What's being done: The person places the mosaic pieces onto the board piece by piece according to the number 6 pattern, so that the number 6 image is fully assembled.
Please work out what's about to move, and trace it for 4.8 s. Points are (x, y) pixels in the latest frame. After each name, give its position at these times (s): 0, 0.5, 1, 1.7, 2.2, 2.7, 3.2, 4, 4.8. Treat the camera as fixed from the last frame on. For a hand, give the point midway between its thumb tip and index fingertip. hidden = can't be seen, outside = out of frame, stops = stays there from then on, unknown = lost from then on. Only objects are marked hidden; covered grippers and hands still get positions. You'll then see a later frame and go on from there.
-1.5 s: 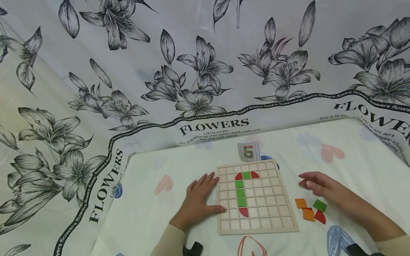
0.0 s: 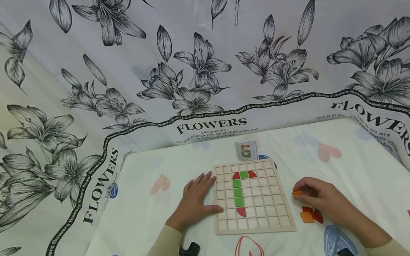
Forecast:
orange square tile: (298, 193) (269, 187) (250, 188) (246, 192) stops
right hand: (290, 196) (264, 187) (245, 187) (243, 187) (243, 182) (245, 177) (253, 170) (275, 181) (296, 208)

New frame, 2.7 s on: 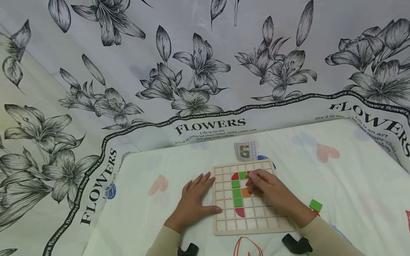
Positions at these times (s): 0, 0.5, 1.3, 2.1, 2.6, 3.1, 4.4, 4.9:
orange square tile: (306, 218) (306, 218) (306, 218) (304, 218) (304, 207) (305, 195) (278, 187) (258, 196)
right hand: (244, 178) (252, 170) (274, 182) (295, 209) (298, 212) (298, 197) (273, 187) (252, 196)

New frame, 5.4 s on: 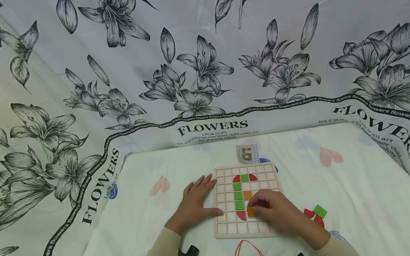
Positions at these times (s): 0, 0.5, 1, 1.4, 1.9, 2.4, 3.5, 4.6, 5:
right hand: (246, 210) (245, 210) (246, 208) (248, 204) (252, 194) (257, 190) (273, 183) (310, 187) (316, 190)

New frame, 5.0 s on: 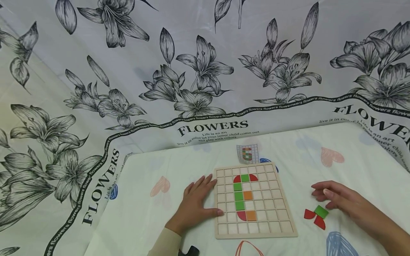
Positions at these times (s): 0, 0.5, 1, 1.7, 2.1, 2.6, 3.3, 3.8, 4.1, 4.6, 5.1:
green square tile: (322, 212) (322, 212) (320, 210) (318, 207) (316, 205) (312, 202) (285, 194) (270, 191) (265, 193) (261, 201) (259, 204)
right hand: (317, 191) (315, 207) (316, 211) (314, 207) (314, 205) (309, 201) (280, 192) (265, 189) (261, 192) (256, 201) (256, 198)

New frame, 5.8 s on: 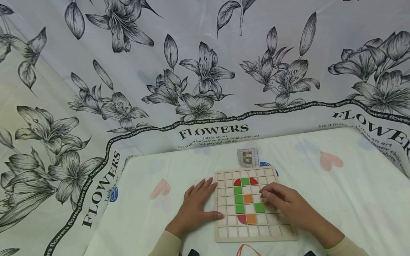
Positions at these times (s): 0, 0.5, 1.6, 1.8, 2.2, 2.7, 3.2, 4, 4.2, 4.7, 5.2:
red quarter-circle tile: (309, 219) (309, 219) (309, 219) (309, 219) (309, 219) (309, 216) (307, 212) (304, 204) (300, 199) (289, 191) (276, 186)
right hand: (258, 195) (267, 186) (297, 193) (300, 195) (304, 207) (307, 218) (309, 215) (302, 204) (297, 197) (285, 189) (271, 185)

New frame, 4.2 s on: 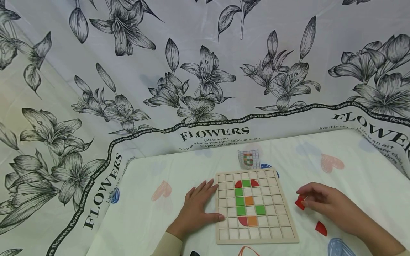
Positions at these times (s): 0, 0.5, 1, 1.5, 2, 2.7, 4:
red quarter-circle tile: (300, 202) (289, 194) (277, 188) (267, 191) (259, 199) stops
right hand: (297, 200) (286, 191) (272, 188) (261, 191) (253, 198) (253, 196) (266, 182)

